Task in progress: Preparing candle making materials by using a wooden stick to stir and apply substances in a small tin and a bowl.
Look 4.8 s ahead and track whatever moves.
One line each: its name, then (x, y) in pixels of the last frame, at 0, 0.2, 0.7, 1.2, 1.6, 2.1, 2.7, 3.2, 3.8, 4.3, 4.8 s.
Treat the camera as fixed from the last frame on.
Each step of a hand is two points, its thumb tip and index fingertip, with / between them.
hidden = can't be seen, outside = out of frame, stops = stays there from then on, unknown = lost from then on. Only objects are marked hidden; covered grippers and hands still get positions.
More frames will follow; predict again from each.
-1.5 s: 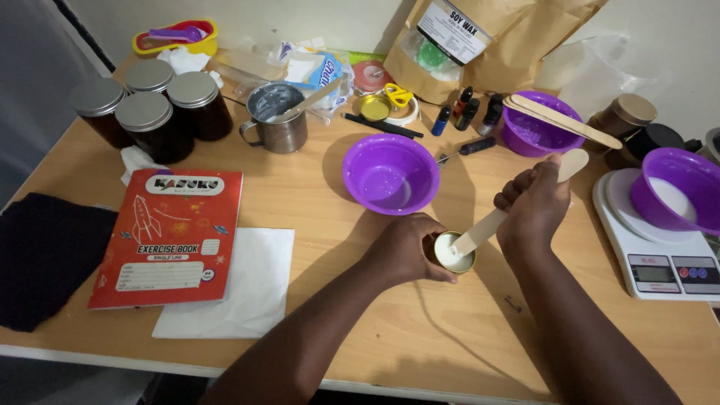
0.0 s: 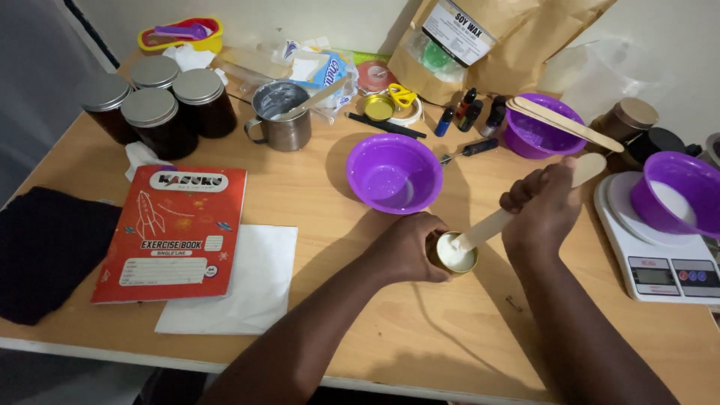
wooden stirring stick: (529, 202) (534, 202) (524, 200) (520, 199) (509, 207) (506, 211) (502, 214) (507, 213) (531, 204) (520, 203) (500, 213)
right hand: (561, 164)/(549, 186) (567, 161)/(546, 195) (554, 150)/(537, 183) (545, 153)/(535, 172) (530, 162)/(523, 176) (529, 168)/(519, 180) (528, 171)/(518, 184) (538, 172)/(528, 187) (567, 161)/(546, 189) (550, 163)/(538, 181) (530, 173)/(520, 188)

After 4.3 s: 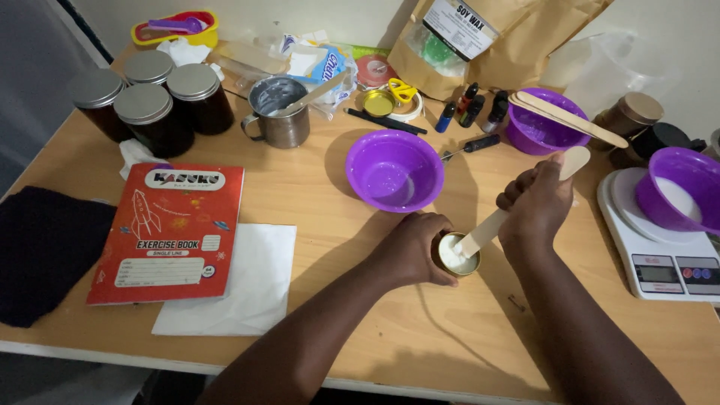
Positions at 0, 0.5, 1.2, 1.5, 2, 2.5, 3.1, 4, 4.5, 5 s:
wooden stirring stick: (523, 201) (503, 211) (534, 207) (533, 201) (522, 203) (514, 206) (520, 205) (532, 197) (530, 197) (514, 206)
right hand: (555, 160)/(543, 179) (534, 170)/(523, 186) (571, 169)/(540, 202) (571, 157)/(552, 191) (558, 162)/(544, 183) (547, 166)/(535, 183) (546, 164)/(540, 183) (569, 155)/(542, 182) (561, 157)/(547, 175) (545, 165)/(534, 181)

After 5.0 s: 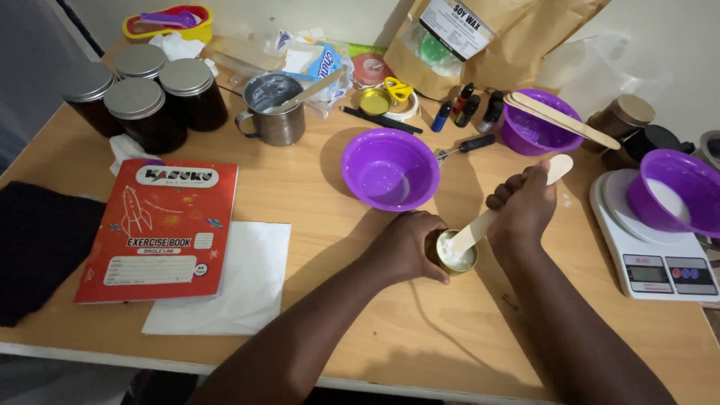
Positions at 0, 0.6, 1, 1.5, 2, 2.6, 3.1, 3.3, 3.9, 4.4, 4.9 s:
wooden stirring stick: (509, 206) (520, 199) (529, 202) (528, 196) (512, 201) (498, 208) (531, 198) (530, 197) (509, 202) (497, 208) (537, 197)
left hand: (447, 286)/(448, 236) (441, 287)/(454, 228) (447, 284)/(453, 234) (447, 286)/(450, 234) (451, 286)/(452, 235) (448, 288)/(451, 234) (446, 289)/(448, 231) (449, 285)/(450, 235) (450, 289)/(452, 236) (450, 289)/(451, 235) (444, 281)/(432, 241)
right hand: (540, 165)/(529, 181) (548, 160)/(540, 180) (560, 164)/(538, 188) (562, 156)/(545, 178) (537, 164)/(533, 180) (522, 171)/(521, 185) (567, 159)/(549, 186) (568, 157)/(546, 189) (538, 165)/(531, 182) (523, 170)/(517, 185) (576, 156)/(557, 193)

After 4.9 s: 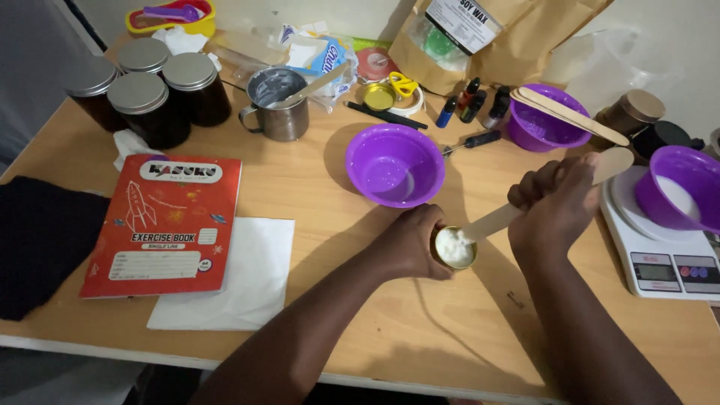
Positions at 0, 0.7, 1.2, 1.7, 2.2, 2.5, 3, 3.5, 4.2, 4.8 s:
wooden stirring stick: (546, 194) (528, 194) (529, 190) (520, 195) (509, 201) (501, 206) (542, 195) (529, 195) (536, 189) (524, 196)
left hand: (450, 278)/(438, 237) (453, 286)/(454, 234) stops
right hand: (586, 152)/(566, 190) (556, 156)/(524, 182) (559, 144)/(539, 166) (539, 153)/(537, 166) (534, 161)/(527, 174) (527, 168)/(520, 181) (578, 154)/(556, 188) (554, 160)/(521, 181) (570, 143)/(551, 166) (548, 157)/(541, 173)

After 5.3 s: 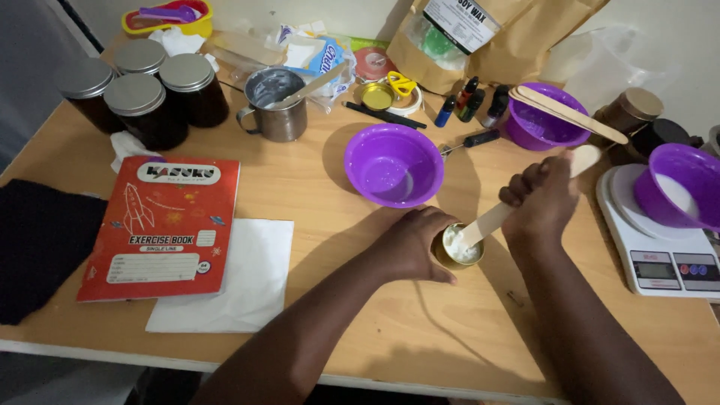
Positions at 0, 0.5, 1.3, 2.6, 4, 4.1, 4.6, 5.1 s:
right hand: (557, 157)/(550, 178) (571, 172)/(540, 199) (558, 157)/(554, 174) (570, 177)/(543, 203) (572, 148)/(552, 176) (570, 148)/(553, 174) (559, 151)/(548, 172) (534, 161)/(537, 174)

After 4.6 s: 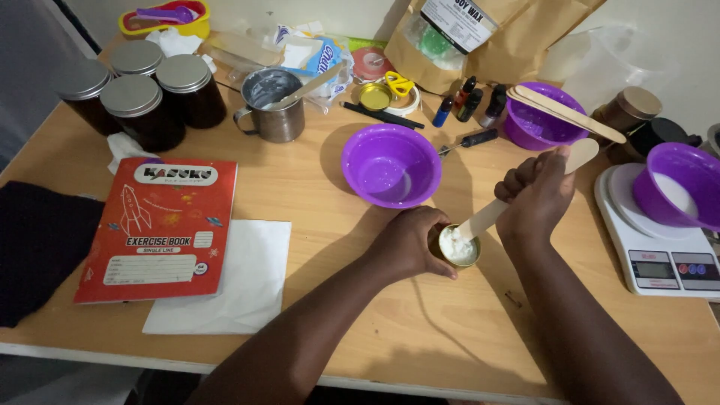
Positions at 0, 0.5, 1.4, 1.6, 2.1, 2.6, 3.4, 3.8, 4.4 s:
small gold tin of wax: (457, 245) (457, 245) (459, 248) (459, 248) (460, 247) (460, 246) (461, 247) (468, 221) (389, 131)
wooden stirring stick: (525, 190) (515, 194) (539, 204) (533, 202) (537, 189) (528, 190) (517, 193) (578, 174) (465, 174)
left hand: (453, 285)/(450, 230) (453, 284)/(450, 229) (454, 273)/(450, 235) (456, 273)/(450, 238) (452, 276)/(448, 236) (451, 279)/(453, 228) (452, 277)/(459, 234) (474, 252)/(465, 199) (371, 155)/(382, 108)
right hand: (555, 149)/(545, 171) (530, 159)/(533, 173) (570, 175)/(546, 201) (560, 173)/(536, 201) (571, 146)/(552, 182) (557, 152)/(548, 174) (538, 159)/(539, 173) (655, 145)/(601, 159) (481, 190)/(468, 172)

